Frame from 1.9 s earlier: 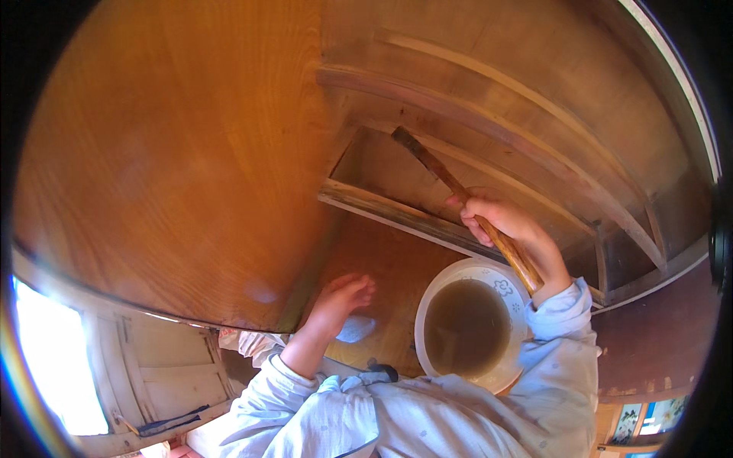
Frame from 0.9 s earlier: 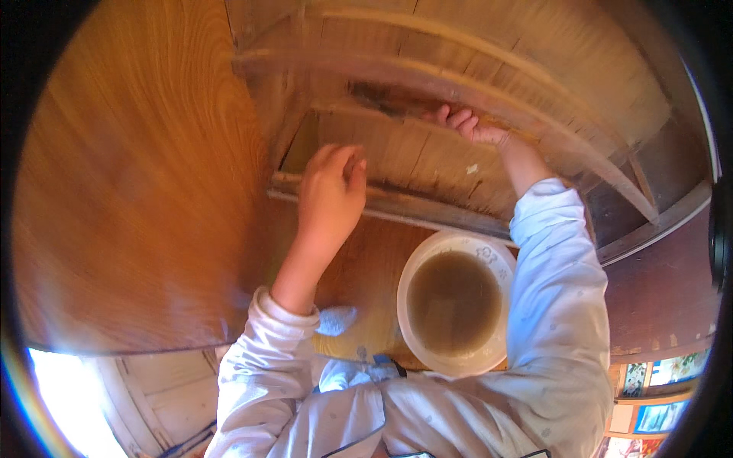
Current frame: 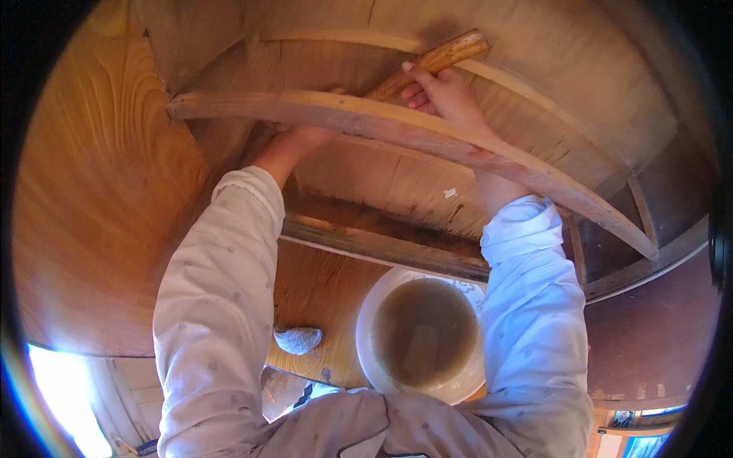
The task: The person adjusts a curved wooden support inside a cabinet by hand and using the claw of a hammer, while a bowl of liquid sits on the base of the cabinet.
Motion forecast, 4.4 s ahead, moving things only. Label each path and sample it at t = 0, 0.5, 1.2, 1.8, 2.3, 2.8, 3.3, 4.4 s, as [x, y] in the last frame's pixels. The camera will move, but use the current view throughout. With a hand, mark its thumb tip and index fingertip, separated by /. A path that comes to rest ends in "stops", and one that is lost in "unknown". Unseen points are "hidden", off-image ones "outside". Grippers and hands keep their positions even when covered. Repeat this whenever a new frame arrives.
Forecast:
wooden-handled claw hammer: [403, 79] [441, 97] [421, 98] [427, 97] [422, 95] [428, 98] [430, 102] [425, 96]
left hand: [351, 119]/[354, 107] [378, 122]/[386, 110] [343, 112]/[346, 96] [343, 111]/[344, 96] [351, 119]/[355, 108] [358, 124]/[358, 115] [360, 120]/[359, 109] [354, 125]/[358, 116]
right hand: [404, 65]/[407, 80] [456, 80]/[454, 95] [432, 87]/[429, 97] [443, 86]/[440, 94] [445, 77]/[442, 97] [451, 83]/[446, 102] [472, 86]/[463, 109] [469, 75]/[471, 96]

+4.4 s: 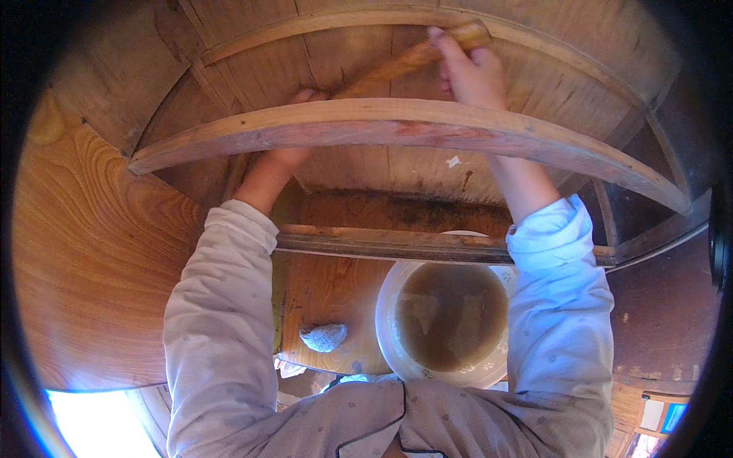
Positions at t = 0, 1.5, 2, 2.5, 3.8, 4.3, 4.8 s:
wooden-handled claw hammer: [392, 69] [396, 59] [403, 69] [409, 76] [400, 61] [418, 80] [392, 61]
left hand: [328, 117]/[330, 106] [328, 109]/[322, 99] [330, 117]/[332, 99] [331, 109]/[330, 94] [325, 110]/[324, 100] [330, 111]/[332, 87] [272, 127]/[266, 108]
right hand: [432, 34]/[443, 58] [449, 25]/[445, 47] [452, 44]/[451, 60] [467, 54]/[460, 66] [439, 40]/[442, 59] [466, 63]/[455, 85] [424, 32]/[421, 54]

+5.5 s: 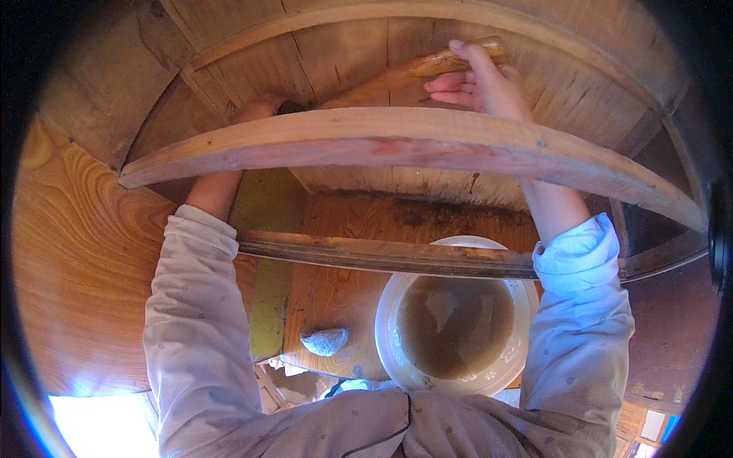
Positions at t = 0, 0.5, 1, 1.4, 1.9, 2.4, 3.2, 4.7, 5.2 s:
wooden-handled claw hammer: [392, 79] [386, 72] [399, 81] [395, 84] [391, 99] [402, 93] [388, 71] [386, 75] [400, 85]
right hand: [453, 44]/[444, 62] [447, 36]/[440, 57] [474, 55]/[466, 72] [470, 59]/[471, 71] [494, 105]/[483, 104] [477, 87]/[479, 93] [441, 37]/[448, 50] [446, 36]/[445, 47] [457, 75]/[455, 84]

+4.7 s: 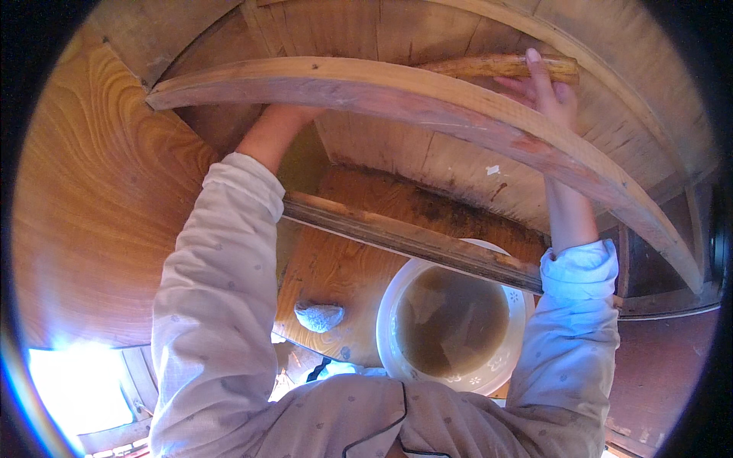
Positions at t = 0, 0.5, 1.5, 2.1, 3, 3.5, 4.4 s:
wooden-handled claw hammer: [454, 68] [465, 81] [444, 57] [449, 59] [450, 62] [451, 50] [466, 51]
right hand: [530, 53]/[519, 61] [531, 92]/[521, 98] [516, 30]/[510, 39] [538, 36]/[525, 45] [527, 37]/[518, 49] [518, 15]/[513, 26] [544, 24]/[525, 28]

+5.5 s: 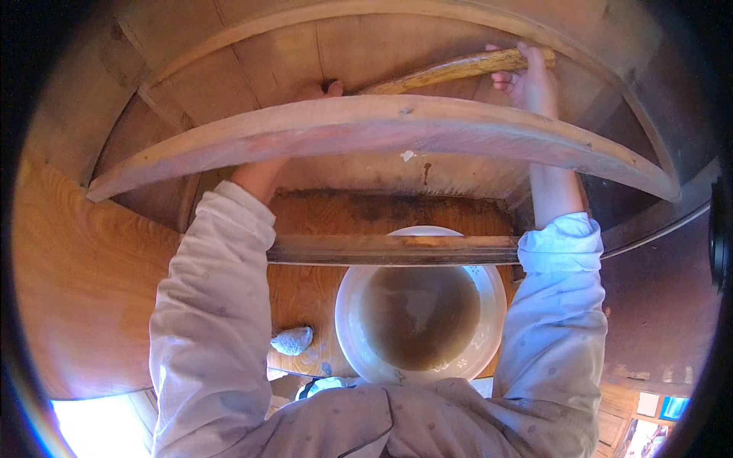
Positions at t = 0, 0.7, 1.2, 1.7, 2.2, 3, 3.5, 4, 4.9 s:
wooden-handled claw hammer: [438, 74] [444, 68] [442, 71] [444, 73] [458, 89] [445, 67] [453, 85] [456, 80] [445, 59]
left hand: [335, 102]/[327, 96] [341, 85]/[343, 94] [331, 97]/[322, 95] [336, 95]/[326, 93] [344, 84]/[332, 83] [326, 100]/[316, 97] [347, 77]/[330, 79] unknown
right hand: [522, 44]/[507, 45] [519, 39]/[506, 42] [514, 40]/[501, 42] [518, 43]/[506, 46] [532, 73]/[511, 75] [504, 36]/[493, 43] [531, 67]/[507, 69] [528, 60]/[502, 64] [487, 21]/[466, 37]

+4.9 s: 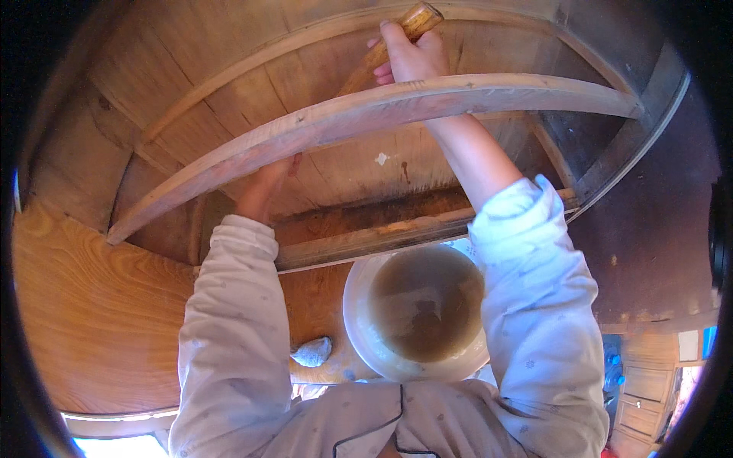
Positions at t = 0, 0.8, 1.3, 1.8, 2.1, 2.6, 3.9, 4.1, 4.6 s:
wooden-handled claw hammer: [366, 69] [384, 72] [397, 83] [371, 71] [381, 73] [394, 77] [391, 73] [389, 76] [418, 75]
right hand: [388, 23]/[380, 43] [423, 27]/[418, 41] [455, 42]/[432, 56] [395, 20]/[394, 38] [414, 23]/[414, 38] [448, 33]/[429, 48] [438, 25]/[441, 37] [434, 25]/[438, 37] [466, 19]/[469, 31]

